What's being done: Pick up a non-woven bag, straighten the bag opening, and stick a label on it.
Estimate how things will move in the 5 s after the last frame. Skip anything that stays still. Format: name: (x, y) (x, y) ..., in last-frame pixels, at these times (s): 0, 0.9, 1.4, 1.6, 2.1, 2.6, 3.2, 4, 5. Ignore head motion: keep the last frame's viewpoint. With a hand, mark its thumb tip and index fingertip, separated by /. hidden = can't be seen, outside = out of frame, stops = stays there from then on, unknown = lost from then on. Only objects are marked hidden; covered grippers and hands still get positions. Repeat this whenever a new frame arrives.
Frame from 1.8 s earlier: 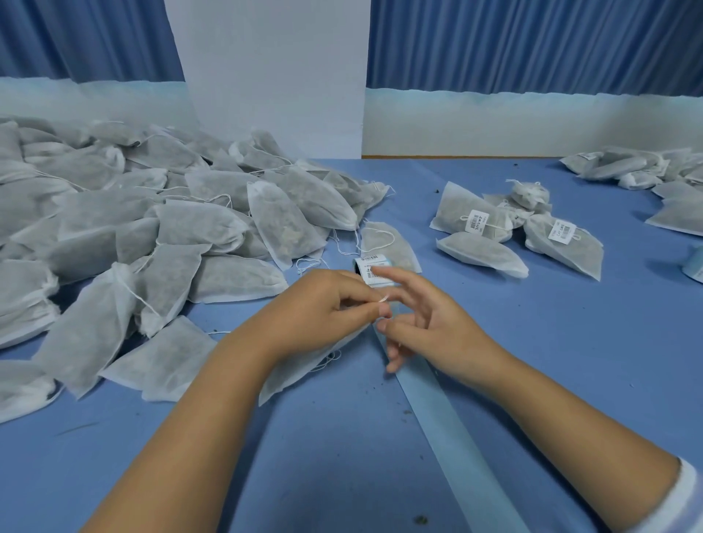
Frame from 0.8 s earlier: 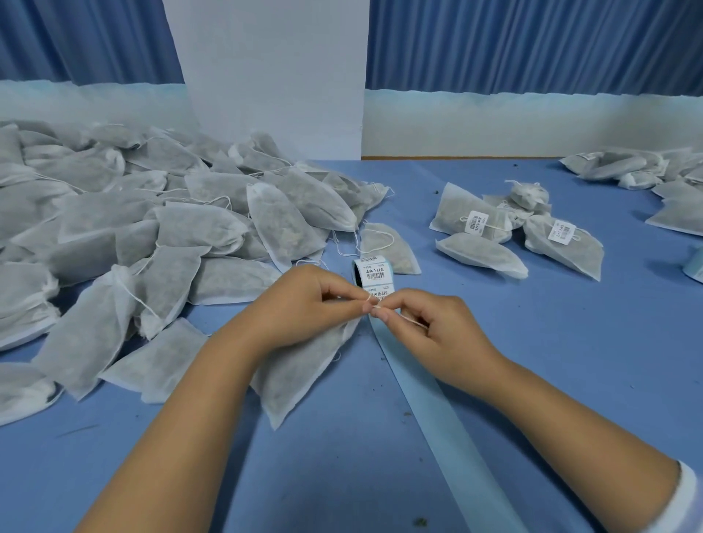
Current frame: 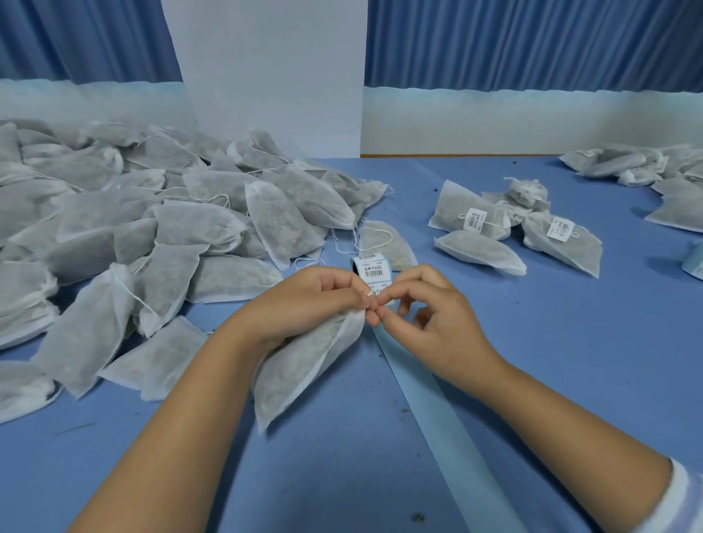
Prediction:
white non-woven drawstring bag: (305, 358) (309, 365) (307, 365) (307, 365) (310, 364) (311, 365) (307, 374) (317, 370) (361, 308)
left hand: (373, 301)/(383, 316) (379, 298)/(379, 307) (377, 297)/(374, 304) (374, 293)/(379, 301) (372, 287)/(381, 296) (380, 294)/(379, 300) (374, 294)/(382, 309) (372, 276)/(371, 284) (344, 251)/(339, 266)
right hand: (377, 313)/(372, 305) (374, 312)/(393, 299) (373, 310)/(369, 315) (379, 306)/(373, 311) (381, 310)/(375, 307) (382, 302)/(382, 305) (400, 279)/(400, 282) (402, 273)/(403, 279) (374, 301)/(367, 301)

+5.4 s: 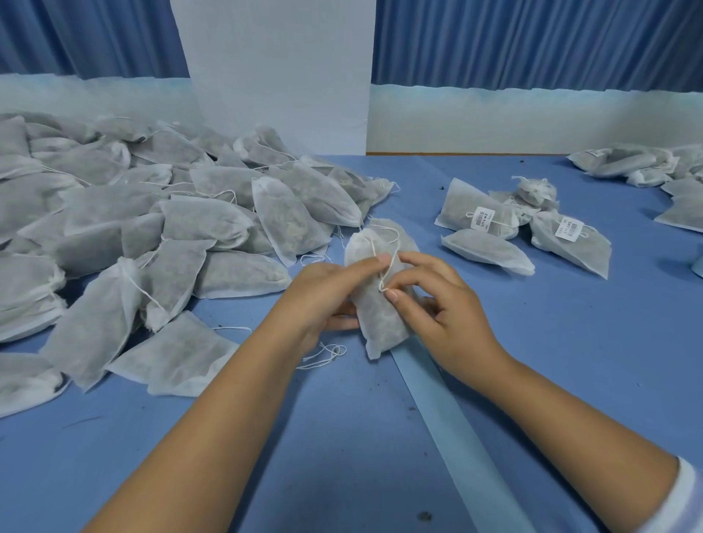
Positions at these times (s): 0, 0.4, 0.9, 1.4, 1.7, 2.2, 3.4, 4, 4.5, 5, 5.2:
white non-woven drawstring bag: (379, 297) (353, 281) (368, 292) (379, 295) (363, 285) (356, 282) (364, 284) (362, 298) (397, 322) (396, 320) (384, 312)
white barcode label: (387, 290) (387, 290) (389, 295) (392, 299) (393, 301) (389, 292) hidden (418, 252) (420, 226) stops
white barcode label: hidden hidden hidden hidden hidden (390, 270) hidden (411, 320) stops
left hand: (387, 260)/(383, 280) (338, 250)/(352, 258) (355, 262)/(367, 279) (364, 268)/(377, 279) (354, 258)/(377, 277) (354, 260)/(379, 278) (354, 268)/(365, 284) (353, 265)/(349, 274) (411, 300)/(396, 300) (403, 323)/(402, 311) (397, 314)/(393, 305)
right hand: (391, 292)/(386, 291) (399, 310)/(383, 296) (387, 327)/(390, 325) (397, 306)/(387, 282) (395, 305)/(387, 283) (399, 294)/(395, 276) (397, 303)/(398, 300) (431, 266)/(433, 259) (407, 273)/(422, 235) (406, 272)/(421, 235) (408, 273)/(418, 240)

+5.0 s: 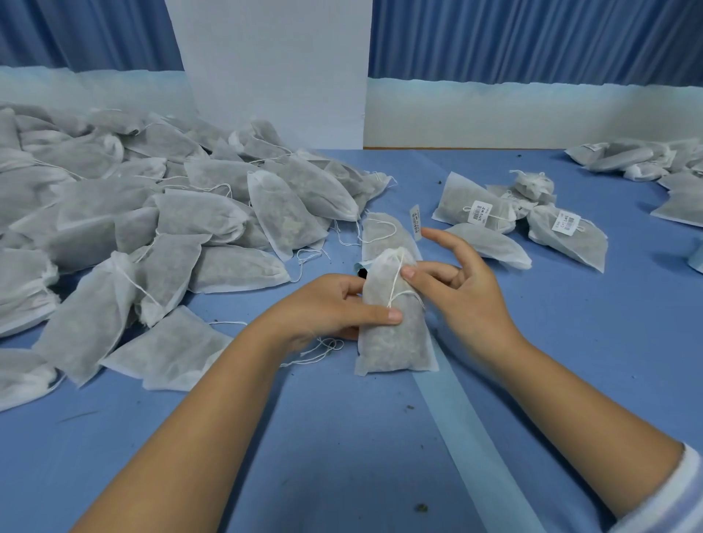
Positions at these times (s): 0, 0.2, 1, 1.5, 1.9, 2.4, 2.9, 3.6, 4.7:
white non-woven drawstring bag: (393, 314) (380, 306) (375, 309) (394, 298) (376, 283) (490, 171) (521, 193) stops
white non-woven drawstring bag: (236, 269) (236, 269) (236, 269) (236, 269) (236, 269) (226, 269) (324, 277) (329, 324) (319, 333)
white barcode label: (416, 221) (412, 219) (387, 287) (393, 271) (377, 252) (515, 157) (527, 189) stops
left hand: (399, 317)/(399, 305) (394, 308)/(390, 299) (401, 308)/(390, 299) (388, 253)/(371, 299) (364, 236)/(342, 290) (273, 279)/(274, 255) (356, 264)/(354, 259) (383, 309)/(381, 317) (388, 285)/(399, 298)
right hand: (403, 266)/(418, 229) (405, 266)/(415, 234) (390, 287)/(397, 284) (402, 265)/(398, 262) (390, 287)/(399, 238) (456, 226)/(493, 183) (398, 286)/(389, 258) (399, 276)/(393, 274) (393, 292)/(393, 289)

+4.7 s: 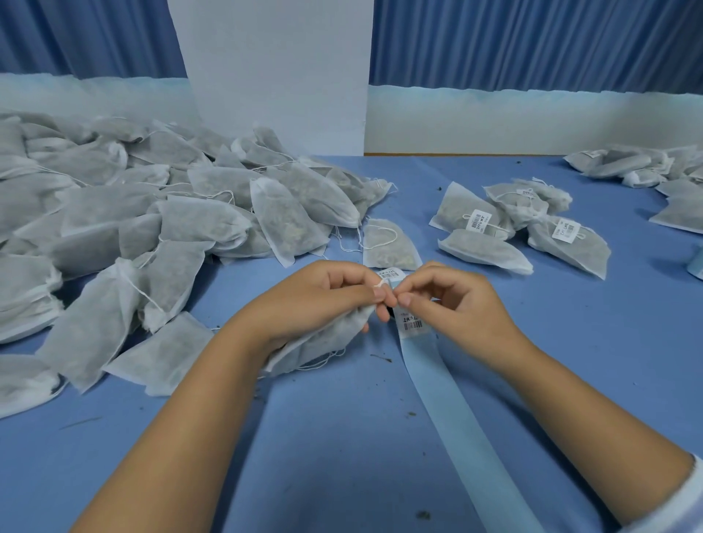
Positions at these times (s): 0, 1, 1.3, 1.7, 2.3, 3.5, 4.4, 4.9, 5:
white non-woven drawstring bag: (322, 340) (313, 345) (312, 345) (311, 341) (315, 341) (326, 349) (333, 343) (314, 329) (339, 318)
left hand: (390, 291)/(401, 304) (383, 294)/(379, 300) (381, 293)/(381, 297) (375, 286)/(381, 294) (377, 289)/(379, 305) (384, 299)/(393, 309) (378, 276)/(385, 292) (346, 275)/(326, 288) (349, 254)/(327, 273)
right hand: (395, 298)/(395, 295) (389, 302)/(389, 286) (387, 302)/(384, 305) (384, 307)/(381, 296) (389, 305)/(381, 293) (412, 274)/(410, 277) (429, 260)/(423, 266) (408, 271)/(407, 273) (395, 284)/(393, 284)

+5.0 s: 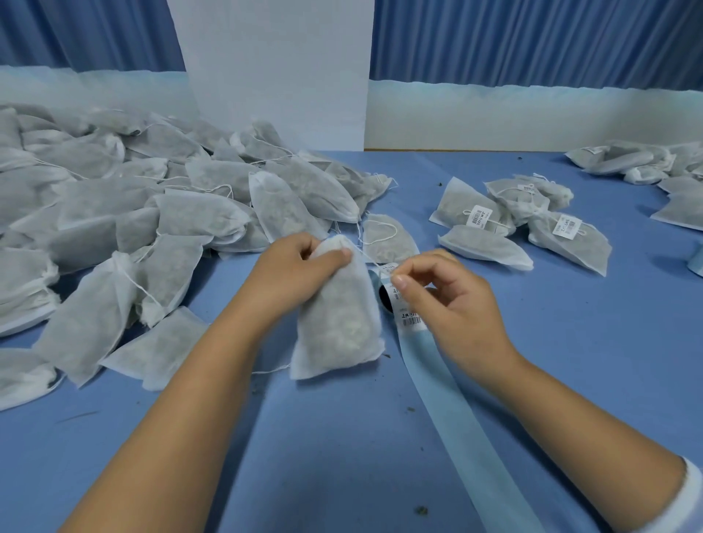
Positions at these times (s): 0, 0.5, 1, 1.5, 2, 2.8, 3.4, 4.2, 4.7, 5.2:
white non-woven drawstring bag: (337, 312) (374, 291) (378, 279) (371, 293) (364, 295) (362, 296) (345, 289) (346, 290) (386, 321) (381, 295)
light blue label backing strip: (447, 406) (447, 406) (447, 406) (447, 406) (449, 407) (445, 407) (449, 403) (430, 402) stops
white barcode label: (412, 319) (412, 319) (412, 319) (412, 319) (398, 327) (393, 317) (397, 295) (417, 276) (409, 219) (417, 231)
left hand: (349, 248)/(325, 268) (360, 250)/(370, 253) (374, 263)/(381, 265) (371, 275)/(367, 280) (362, 282)/(367, 285) (363, 278)/(382, 283) (360, 275)/(373, 274) (358, 277)/(366, 274) (398, 309)/(398, 300) (376, 298)/(377, 285)
right hand: (395, 279)/(393, 279) (384, 288)/(380, 286) (385, 294)/(380, 292) (416, 278)/(403, 275) (394, 335)/(389, 321) (388, 325)/(380, 307) (396, 300)/(393, 280) (432, 269)/(433, 266) (395, 280)/(414, 222) (424, 255)/(428, 232)

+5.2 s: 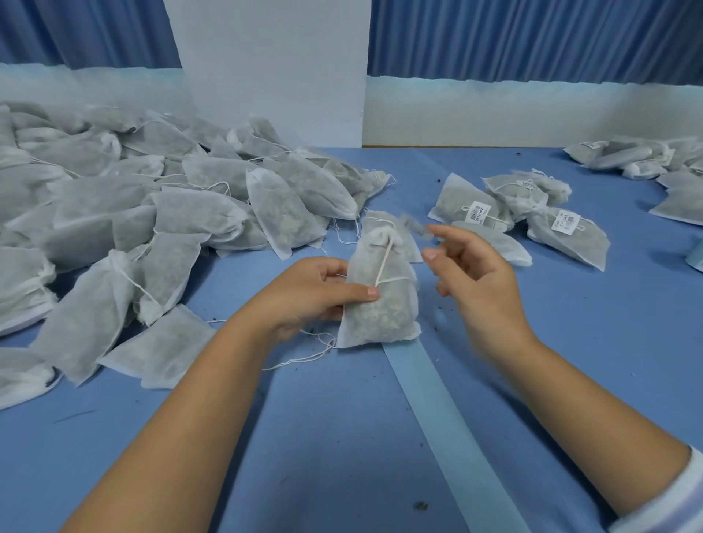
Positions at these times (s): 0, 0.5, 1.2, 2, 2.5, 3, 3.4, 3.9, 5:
white non-woven drawstring bag: (380, 291) (390, 298) (392, 297) (391, 282) (445, 172) (455, 176) stops
white non-woven drawstring bag: (282, 211) (282, 211) (282, 211) (282, 211) (282, 211) (282, 211) (289, 224) (324, 275) (334, 313)
white barcode label: (415, 226) (393, 278) (390, 276) (385, 260) (449, 152) hidden hidden hidden hidden
left hand: (375, 295)/(376, 282) (390, 303)/(388, 278) (379, 266)/(389, 282) (371, 253)/(383, 269) (294, 245)/(299, 250) (301, 250)/(296, 239) (293, 245)/(295, 249) (306, 261)/(299, 269) (362, 291)/(360, 299)
right hand: (422, 251)/(426, 228) (404, 270)/(398, 268) (395, 278)/(411, 242) (404, 265)/(414, 238) (446, 234)/(469, 193) (418, 268)/(404, 254) (419, 269)/(407, 257) (410, 276)/(398, 272) (380, 310)/(374, 292)

